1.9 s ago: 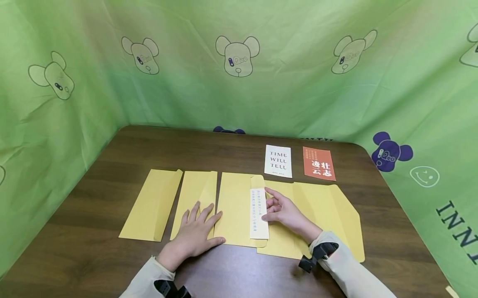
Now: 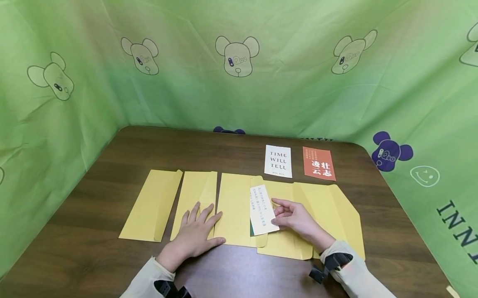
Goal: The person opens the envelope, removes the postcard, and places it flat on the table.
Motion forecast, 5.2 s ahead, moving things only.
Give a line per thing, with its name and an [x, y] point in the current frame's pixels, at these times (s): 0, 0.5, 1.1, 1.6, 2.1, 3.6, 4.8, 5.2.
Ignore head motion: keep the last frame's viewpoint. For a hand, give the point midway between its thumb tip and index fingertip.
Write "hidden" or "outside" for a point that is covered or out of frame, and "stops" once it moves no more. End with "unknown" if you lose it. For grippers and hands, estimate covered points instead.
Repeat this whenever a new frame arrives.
white postcard with green stripe: [262, 211] [266, 212] [272, 212] [282, 210] [282, 203] [264, 174] [251, 149] [249, 147]
right hand: [284, 211] [290, 212] [299, 212] [313, 209] [314, 203] [294, 179] [279, 155] [276, 154]

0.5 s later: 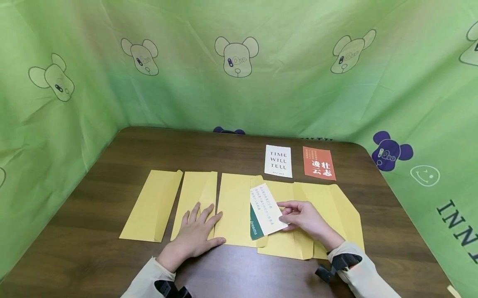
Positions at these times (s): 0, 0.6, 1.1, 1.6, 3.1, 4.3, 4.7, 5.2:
white postcard with green stripe: [266, 212] [272, 212] [282, 210] [282, 203] [264, 174] [251, 149] stops
right hand: [290, 212] [299, 212] [313, 208] [314, 203] [294, 179] [279, 155] [276, 154] [274, 157]

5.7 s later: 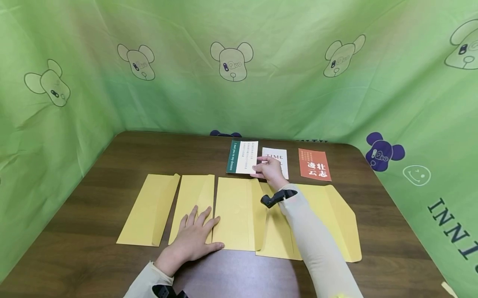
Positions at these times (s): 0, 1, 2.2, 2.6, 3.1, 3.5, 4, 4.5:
right hand: [267, 163] [269, 161] [273, 159] [273, 157] [266, 161] [257, 168] [235, 194] [218, 218]

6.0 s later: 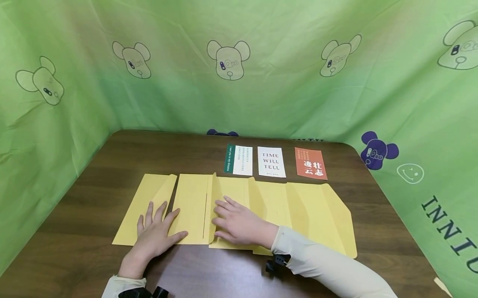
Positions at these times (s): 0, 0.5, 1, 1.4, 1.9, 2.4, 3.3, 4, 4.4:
right hand: [227, 229] [230, 230] [227, 228] [224, 225] [220, 213] [222, 203] [221, 195] stops

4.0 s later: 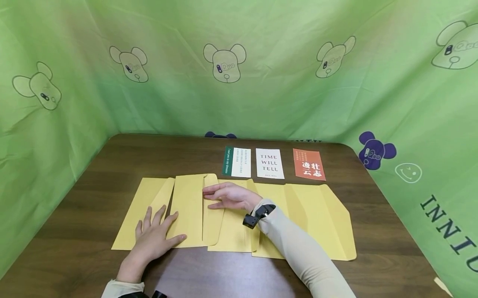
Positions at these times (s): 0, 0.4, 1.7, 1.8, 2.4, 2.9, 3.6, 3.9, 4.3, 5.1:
right hand: [219, 194] [219, 195] [213, 204] [213, 205] [213, 206] [214, 205] [218, 204] [218, 205] [221, 207] [223, 206]

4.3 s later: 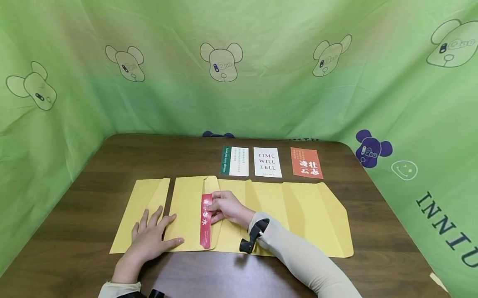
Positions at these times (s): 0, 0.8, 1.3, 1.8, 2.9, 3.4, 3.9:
crimson postcard with white characters: [206, 221] [206, 222] [205, 221] [206, 222] [210, 221] [212, 221] [216, 220]
right hand: [219, 206] [220, 205] [220, 212] [223, 214] [229, 216] [234, 215] [240, 213]

